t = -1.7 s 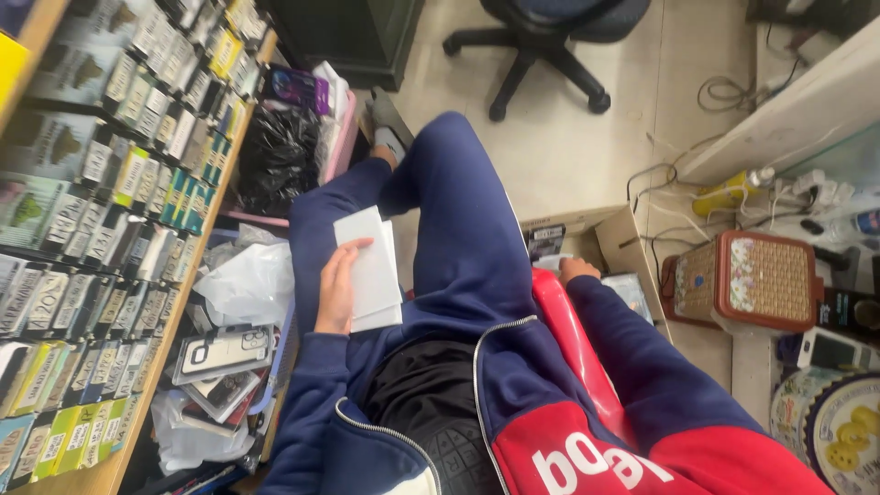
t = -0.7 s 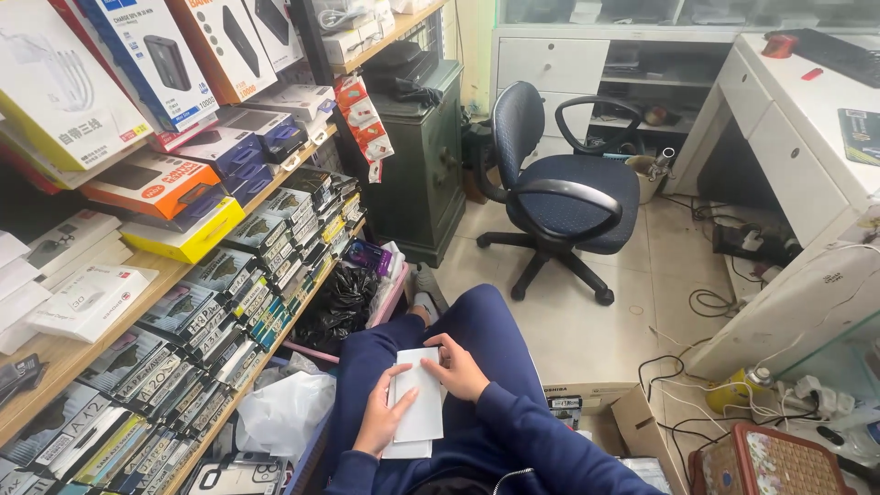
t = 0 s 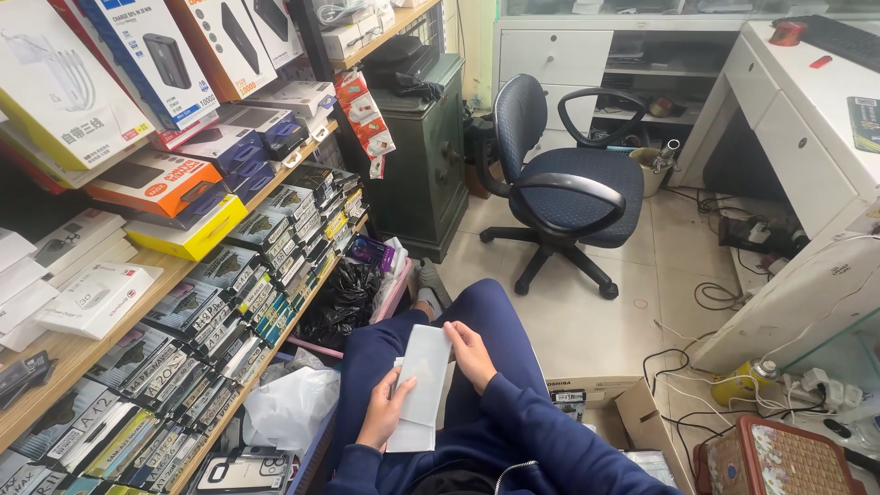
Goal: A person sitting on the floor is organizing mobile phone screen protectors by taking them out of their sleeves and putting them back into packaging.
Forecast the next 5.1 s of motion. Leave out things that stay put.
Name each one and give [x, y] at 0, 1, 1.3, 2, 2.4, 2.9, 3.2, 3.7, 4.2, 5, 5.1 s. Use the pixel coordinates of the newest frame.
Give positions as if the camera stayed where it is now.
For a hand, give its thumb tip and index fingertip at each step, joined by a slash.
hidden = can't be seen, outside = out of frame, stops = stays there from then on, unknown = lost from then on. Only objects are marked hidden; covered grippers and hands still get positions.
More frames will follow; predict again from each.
stack of white sleeves: [419, 385] [419, 396] [421, 396] [416, 392] [410, 391] [411, 397] stops
black screen protector with gold print: hidden hidden [444, 336] [439, 323] [447, 317] [427, 338] stops
right hand: [447, 324]/[445, 341] [432, 339]/[440, 355] [449, 319]/[449, 336] [440, 324]/[451, 342] [462, 312]/[464, 327] [433, 334]/[443, 317] [431, 339]/[426, 312] [420, 355]/[407, 332] [414, 382]/[393, 369] [414, 374]/[393, 368] [416, 365]/[396, 363]

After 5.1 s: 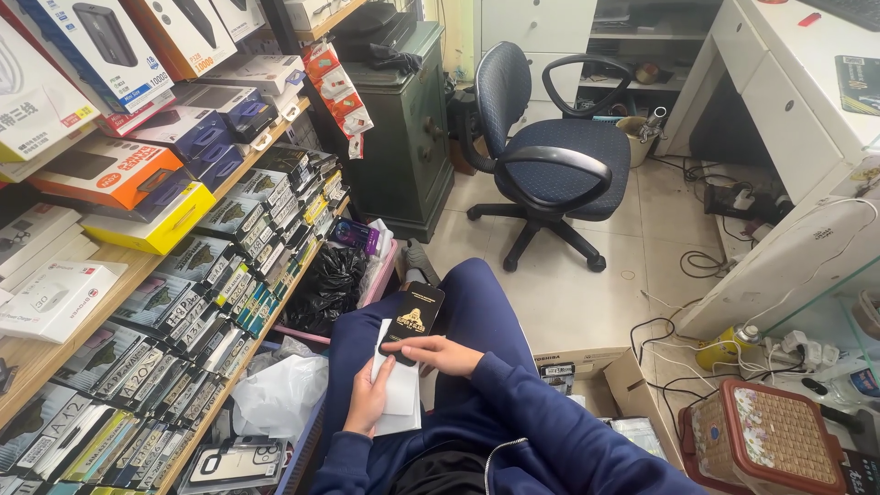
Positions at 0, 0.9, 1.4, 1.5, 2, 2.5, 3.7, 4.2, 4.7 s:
right hand: [403, 350]/[383, 349] [405, 351]/[384, 347] [424, 315]/[417, 291] [411, 333]/[393, 321] [425, 311]/[418, 289] [402, 356]/[380, 355] [402, 359]/[381, 354] [419, 320]/[409, 297] [408, 335]/[392, 318]

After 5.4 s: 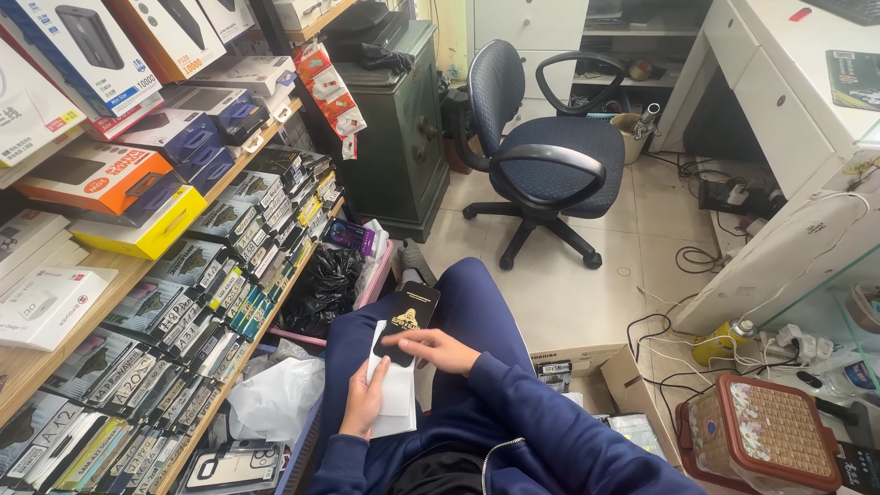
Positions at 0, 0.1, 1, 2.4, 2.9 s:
black screen protector with gold print: [407, 322] [408, 324] [406, 323] [429, 300] [431, 295]
right hand: [401, 344]/[382, 342] [410, 323]/[395, 311] [410, 323]/[399, 305] [434, 299]/[434, 300] [437, 294]/[437, 295]

